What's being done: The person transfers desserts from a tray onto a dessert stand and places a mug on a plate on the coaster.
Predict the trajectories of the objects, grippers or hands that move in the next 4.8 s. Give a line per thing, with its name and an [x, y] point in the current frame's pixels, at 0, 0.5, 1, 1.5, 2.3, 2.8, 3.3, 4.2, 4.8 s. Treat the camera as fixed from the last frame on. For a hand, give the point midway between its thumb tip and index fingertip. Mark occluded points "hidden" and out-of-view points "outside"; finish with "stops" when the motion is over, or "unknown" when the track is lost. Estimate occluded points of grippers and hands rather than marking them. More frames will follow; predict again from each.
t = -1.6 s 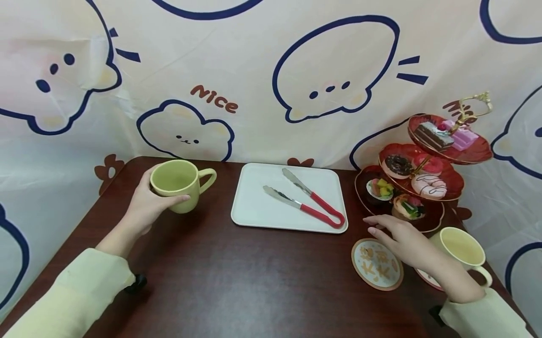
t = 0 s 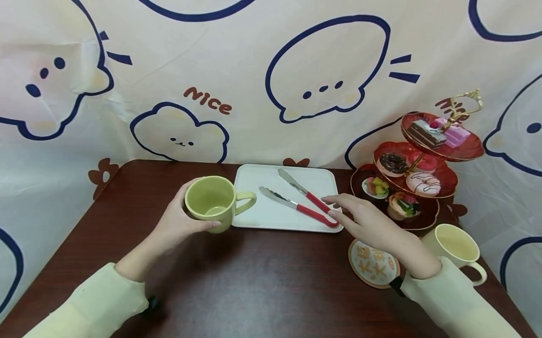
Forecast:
light green mug: [213, 203] [230, 211] [249, 224] [265, 223] [278, 222] [281, 222] [289, 227] [317, 225] [339, 223]
left hand: [207, 201] [224, 208] [243, 221] [259, 221] [273, 219] [274, 218] [272, 215] [249, 204] [239, 199]
right hand: [321, 207] [308, 209] [293, 218] [290, 225] [301, 231] [305, 227] [312, 228] [341, 226] [365, 227]

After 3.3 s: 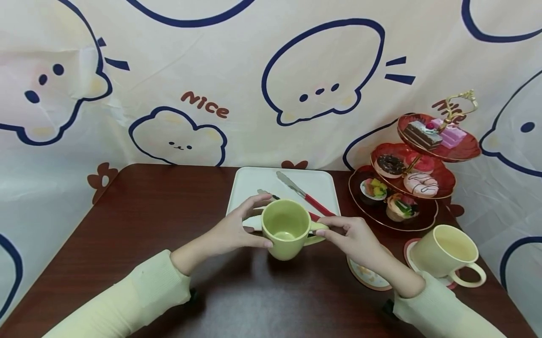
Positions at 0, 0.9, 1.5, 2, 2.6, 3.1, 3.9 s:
light green mug: [286, 229] [315, 227] [337, 225] [353, 228] [370, 237] [376, 241] [382, 244]
left hand: [269, 218] [247, 207] [236, 202] [232, 200] [228, 200] [224, 197] [213, 190]
right hand: [310, 230] [338, 228] [362, 228] [378, 235] [394, 246] [400, 249] [405, 254]

